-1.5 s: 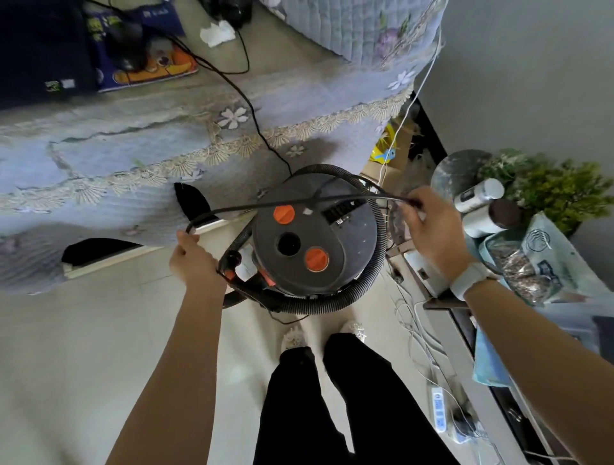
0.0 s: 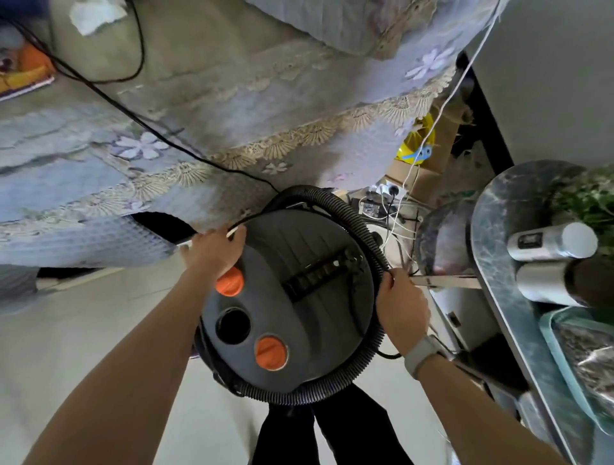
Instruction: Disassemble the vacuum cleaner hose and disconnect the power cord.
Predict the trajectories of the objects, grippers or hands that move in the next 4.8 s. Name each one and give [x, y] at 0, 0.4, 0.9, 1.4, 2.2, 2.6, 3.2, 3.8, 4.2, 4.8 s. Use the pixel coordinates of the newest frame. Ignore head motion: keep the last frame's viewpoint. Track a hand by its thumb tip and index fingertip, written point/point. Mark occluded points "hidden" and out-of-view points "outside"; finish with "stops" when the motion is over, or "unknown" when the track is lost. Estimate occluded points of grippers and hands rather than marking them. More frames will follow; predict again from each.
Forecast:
black power cord: [384, 268] [399, 251] [409, 291] [414, 314] [362, 379] [346, 367] [328, 339] [360, 385] [338, 370] [287, 406]
left hand: [240, 227]/[227, 227] [319, 274]/[309, 259] [354, 348]/[362, 306] [387, 412]/[389, 408] [256, 447]/[247, 453] [258, 399]/[259, 400] [206, 341]/[214, 332] [193, 276]/[203, 294] [266, 416]/[270, 419] [246, 397]/[253, 395]
right hand: [388, 271]/[391, 274] [421, 262]/[425, 270] [446, 334]/[438, 326] [428, 343]/[420, 341] [362, 394]/[362, 386] [373, 301]/[378, 294] [378, 274]/[381, 266] [385, 302]/[384, 291] [361, 351]/[357, 358] [325, 377]/[319, 382]

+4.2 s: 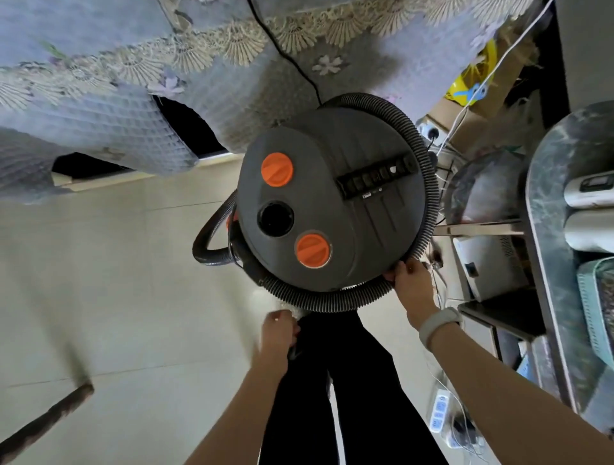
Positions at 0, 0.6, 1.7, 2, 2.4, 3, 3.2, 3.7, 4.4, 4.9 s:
gray canister vacuum cleaner with orange knobs: [333, 201] [333, 201] [333, 201] [331, 208] [293, 228] [118, 272] [56, 304] outside outside outside
black power cord: [369, 284] [318, 306] hidden hidden hidden hidden hidden hidden hidden hidden
left hand: [291, 316]/[296, 319] [277, 293]/[282, 293] [350, 245]/[303, 216] [356, 241]/[319, 215] [286, 260]/[257, 239] [82, 313]/[62, 299] [16, 349]/[1, 339] outside outside outside
right hand: [396, 268]/[391, 274] [360, 284]/[355, 287] [398, 191]/[407, 150] [364, 192]/[361, 165] [310, 224]/[316, 197] [102, 274]/[107, 240] [26, 308]/[33, 273] outside outside outside

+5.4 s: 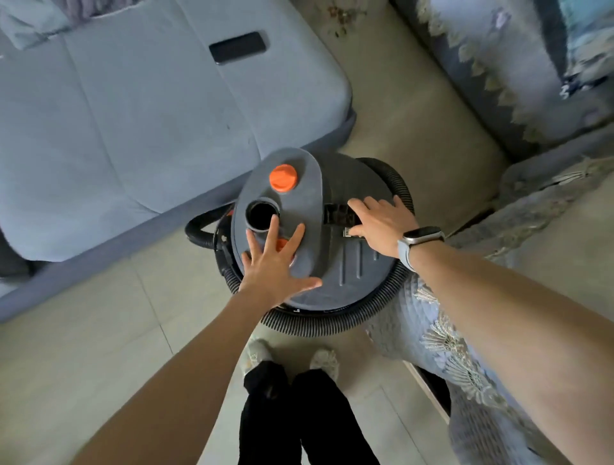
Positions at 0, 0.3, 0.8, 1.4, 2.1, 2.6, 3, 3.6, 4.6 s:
gray canister vacuum cleaner with orange knobs: [317, 240] [352, 200] [387, 157] [452, 95] [521, 64] [560, 33] [534, 3] outside outside
black power cord: hidden hidden [298, 176] [361, 113] [432, 39] outside outside hidden outside
left hand: [321, 278]/[300, 220] [340, 236]/[346, 178] [383, 189]/[385, 138] [450, 142]/[456, 86] [512, 112]/[530, 72] [518, 59]/[561, 25] [486, 16]/[509, 1] outside outside
right hand: [358, 229]/[352, 204] [391, 205]/[398, 185] [440, 172]/[440, 140] [502, 91]/[493, 66] [571, 71]/[571, 55] [583, 56]/[595, 48] [545, 29]/[557, 29] outside outside

